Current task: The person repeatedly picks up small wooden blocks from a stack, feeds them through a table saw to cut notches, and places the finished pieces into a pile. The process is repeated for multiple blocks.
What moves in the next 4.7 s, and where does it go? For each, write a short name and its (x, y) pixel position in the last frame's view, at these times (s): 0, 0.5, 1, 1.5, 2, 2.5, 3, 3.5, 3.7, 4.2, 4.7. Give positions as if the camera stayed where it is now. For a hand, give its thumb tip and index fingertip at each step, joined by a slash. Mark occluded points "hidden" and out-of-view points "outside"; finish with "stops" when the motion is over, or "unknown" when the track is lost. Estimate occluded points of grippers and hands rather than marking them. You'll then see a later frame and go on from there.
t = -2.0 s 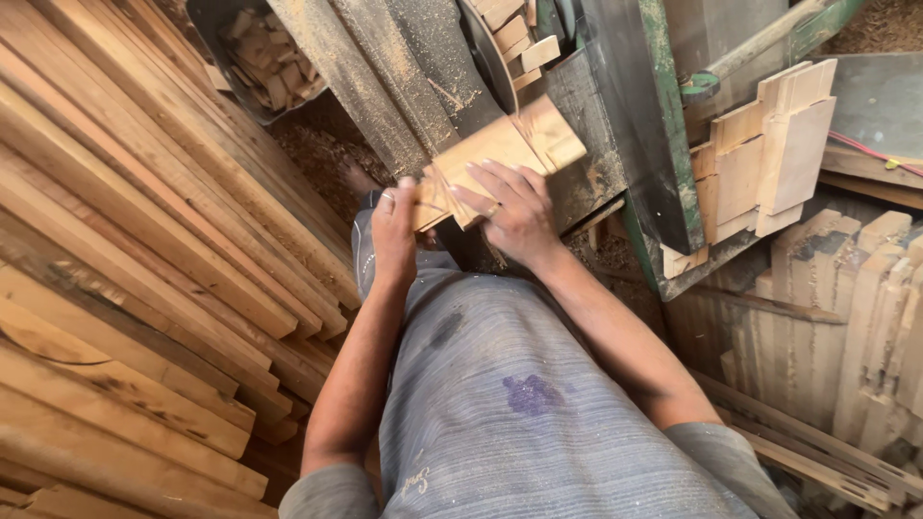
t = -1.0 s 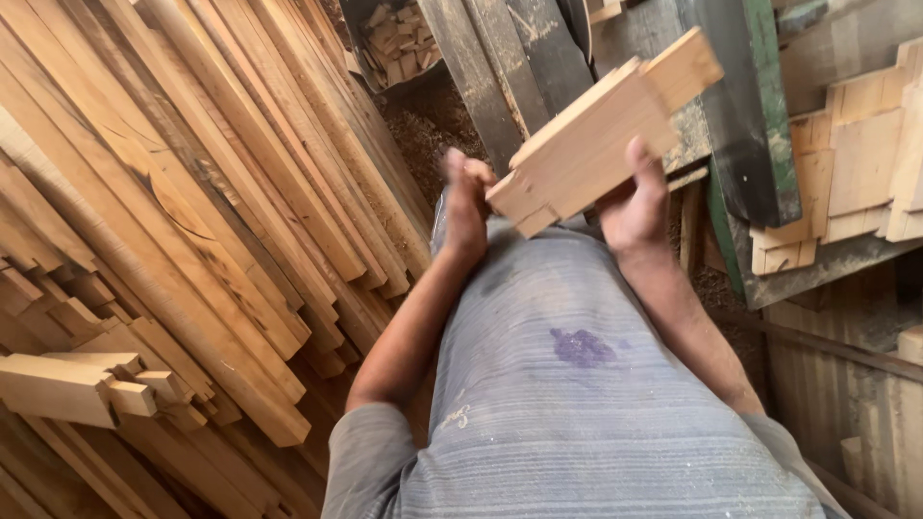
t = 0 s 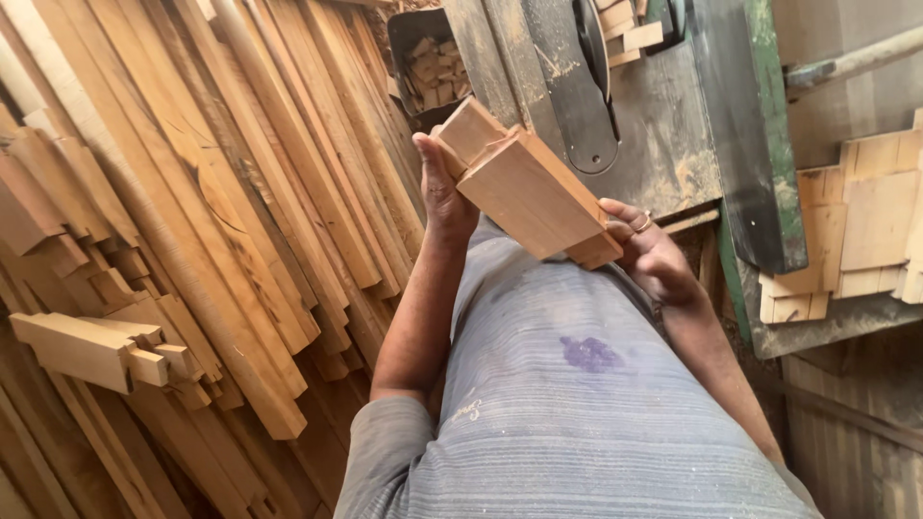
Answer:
wooden block with tenon ends: (531, 192) (528, 197) (540, 191) (538, 165) (378, 110) (143, 199) (73, 234) stops
pale wooden block with tenon ends: outside outside outside outside outside outside outside outside outside (905, 185) outside
left hand: (417, 143)/(461, 126) (422, 144)/(461, 135) (395, 102)/(404, 85) (499, 100)/(492, 78) (339, 138)/(344, 135) (234, 185)/(230, 184) (180, 206)/(197, 193) (282, 159)/(295, 150) (295, 137)/(313, 131) (331, 83)/(349, 86) (631, 210)/(623, 156)
right hand: (633, 256)/(604, 200) (559, 235)/(590, 189) (577, 234)/(610, 204) (585, 197)/(588, 167) (631, 163)/(617, 140) (648, 152)/(638, 131) (634, 154)/(627, 134) (741, 185)/(745, 174) (894, 192)/outside (855, 223)/outside outside

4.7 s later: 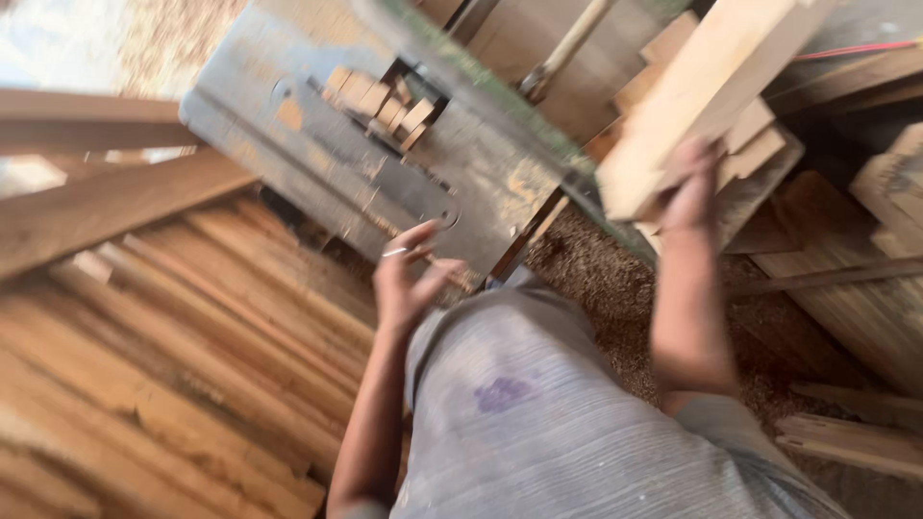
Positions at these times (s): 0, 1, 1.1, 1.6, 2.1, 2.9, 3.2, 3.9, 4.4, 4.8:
pale wooden block with tenon ends: (699, 94) (403, 223) (402, 220) (405, 206) (410, 200) (415, 203) (430, 229) (396, 208) (388, 202) (386, 200)
left hand: (458, 261)/(428, 224) (348, 273)/(364, 261) (346, 269)/(362, 258) (347, 261)/(361, 251) (346, 259)/(360, 251) (355, 254)/(350, 250) (390, 282)/(387, 272) (377, 256)/(383, 255) (383, 253)/(388, 258) (382, 248)/(387, 255)
right hand: (694, 147)/(685, 101) (435, 255)/(410, 244) (423, 237)/(390, 234) (414, 220)/(386, 216) (413, 215)/(390, 211) (419, 209)/(392, 220) (437, 237)/(416, 234) (413, 266)/(389, 219) (401, 258)/(383, 206) (405, 257)/(383, 204)

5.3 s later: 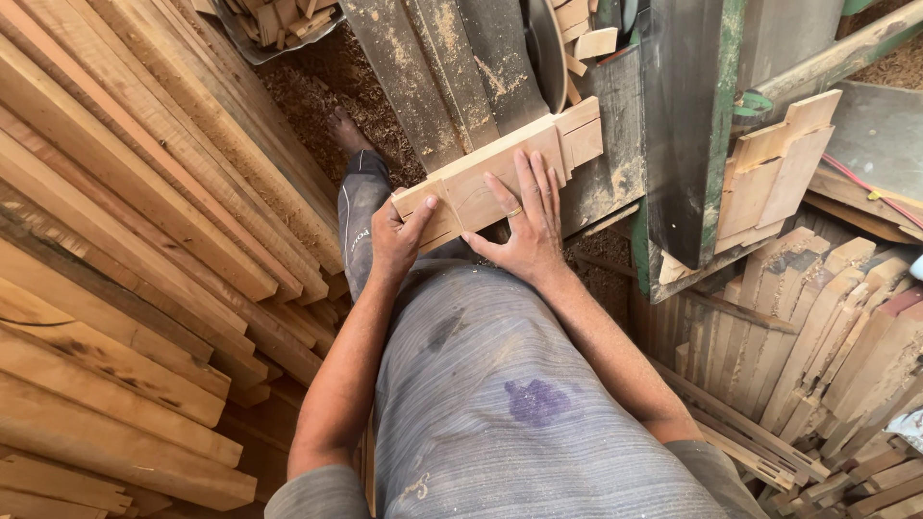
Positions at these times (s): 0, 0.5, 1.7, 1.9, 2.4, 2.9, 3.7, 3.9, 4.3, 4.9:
pale wooden block with tenon ends: (499, 176) (502, 176) (494, 168) (499, 168) (564, 215) (531, 207) (526, 195) (526, 196) (530, 188) (528, 184)
left hand: (432, 200)/(428, 205) (434, 199)/(432, 199) (414, 179)/(421, 176) (414, 184)/(421, 175) (484, 252)/(465, 218) (514, 292)/(459, 218) (483, 253)/(462, 194) (482, 251)/(462, 192) (484, 248)/(465, 188) (483, 245)/(463, 184)
right hand: (467, 235)/(487, 172) (470, 235)/(492, 172) (512, 196)/(474, 169) (517, 200)/(477, 174) (540, 269)/(548, 262) (552, 208)/(547, 195) (526, 250)/(518, 231) (532, 224)/(517, 205) (536, 220)/(522, 199) (533, 216)/(522, 195)

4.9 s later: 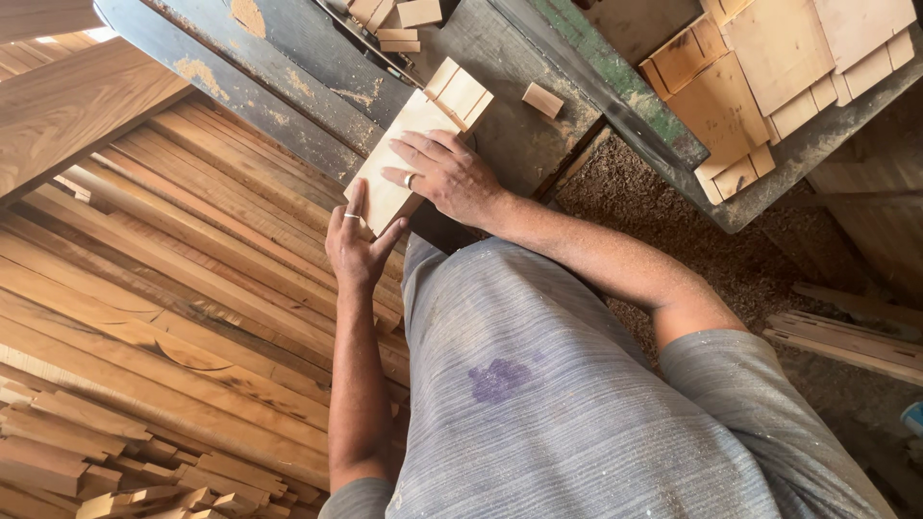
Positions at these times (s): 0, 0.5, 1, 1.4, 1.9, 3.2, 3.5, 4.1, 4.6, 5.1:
pale wooden block with tenon ends: (408, 153) (399, 145) (445, 193) (415, 167) (408, 168) (403, 162) (405, 166) (394, 205) (377, 198) (228, 265)
small rectangular wood offcut: (542, 101) (542, 101) (542, 101) (542, 101) (542, 101) (542, 101) (542, 101) (542, 101) (542, 101) (501, 129)
left hand: (409, 223)/(359, 181) (401, 213)/(351, 175) (424, 254)/(405, 218) (383, 207)/(367, 215) (385, 209)/(374, 216) (376, 199)/(371, 209) (369, 196)/(376, 216) (318, 209)/(364, 224) (379, 243)/(371, 213) (251, 289)/(243, 281)
right hand: (410, 179)/(384, 166) (403, 165)/(380, 159) (447, 201)/(424, 200) (428, 238)/(393, 194) (435, 221)/(393, 183) (437, 210)/(389, 174) (438, 182)/(382, 171) (434, 218)/(381, 198) (463, 146)/(461, 163) (485, 144)/(490, 124)

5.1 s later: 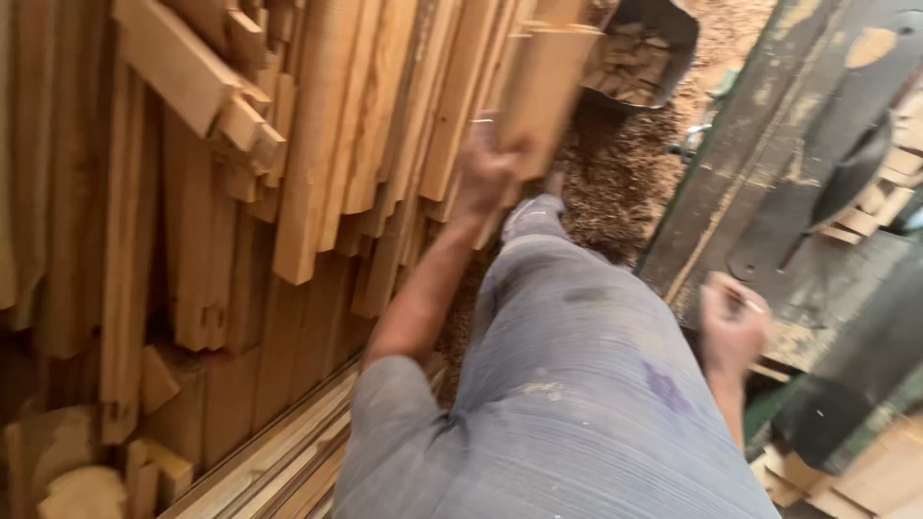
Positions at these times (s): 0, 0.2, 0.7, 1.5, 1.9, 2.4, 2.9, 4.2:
pale wooden block with tenon ends: (545, 98) (384, 104) (146, 29) hidden hidden hidden hidden (102, 8)
orange-toned wooden block with tenon ends: (845, 392) (845, 392) (845, 392) (845, 392) (755, 371) (763, 384) (890, 463) (658, 217)
small rectangular wood offcut: (725, 296) (690, 175) hidden hidden hidden hidden hidden hidden
left hand: (529, 132)/(515, 112) (424, 129)/(404, 113) outside outside outside (562, 8)/outside (650, 121)/(661, 113) (571, 167)/(565, 158)
right hand: (711, 289)/(728, 286) (686, 209)/(711, 190) (710, 225)/(729, 213) (818, 375)/(843, 379) (709, 391)/(746, 422) (710, 400)/(756, 412) (807, 498)/(793, 478) (624, 262)/(644, 245)

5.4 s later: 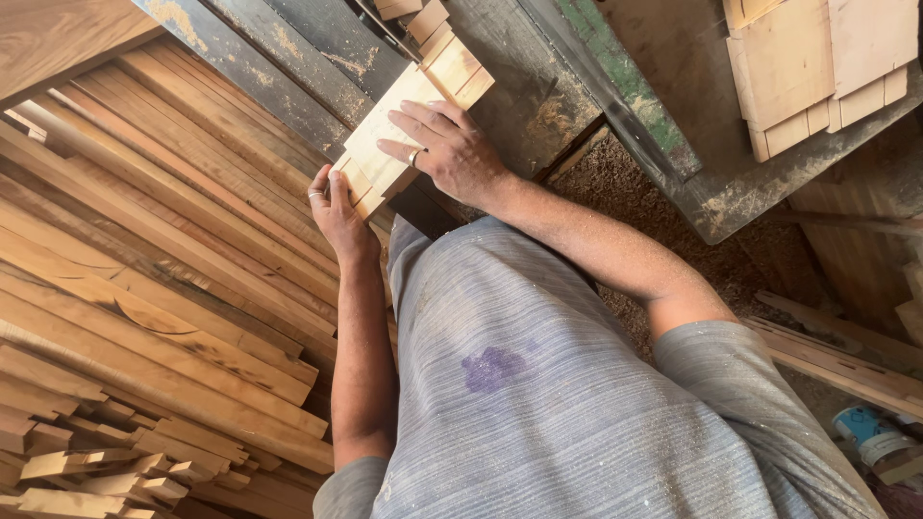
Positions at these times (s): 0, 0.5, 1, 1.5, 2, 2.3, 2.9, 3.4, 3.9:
orange-toned wooden block with tenon ends: (407, 133) (403, 121) (399, 120) (427, 166) (404, 147) (410, 145) (396, 136) stops
left hand: (332, 175)/(330, 167) (329, 172)/(327, 164) (329, 165)/(326, 158) (375, 221)/(375, 211) (367, 192)/(366, 193) (374, 188)/(371, 198) (362, 179)/(361, 185) (355, 174)/(355, 178) (339, 167)/(352, 176)
right hand: (409, 147)/(381, 139) (410, 140)/(378, 135) (415, 127)/(376, 130) (432, 186)/(397, 161) (404, 211)/(382, 172) (397, 201)/(389, 164) (391, 186)/(383, 154) (388, 183)/(379, 151) (428, 164)/(380, 153)

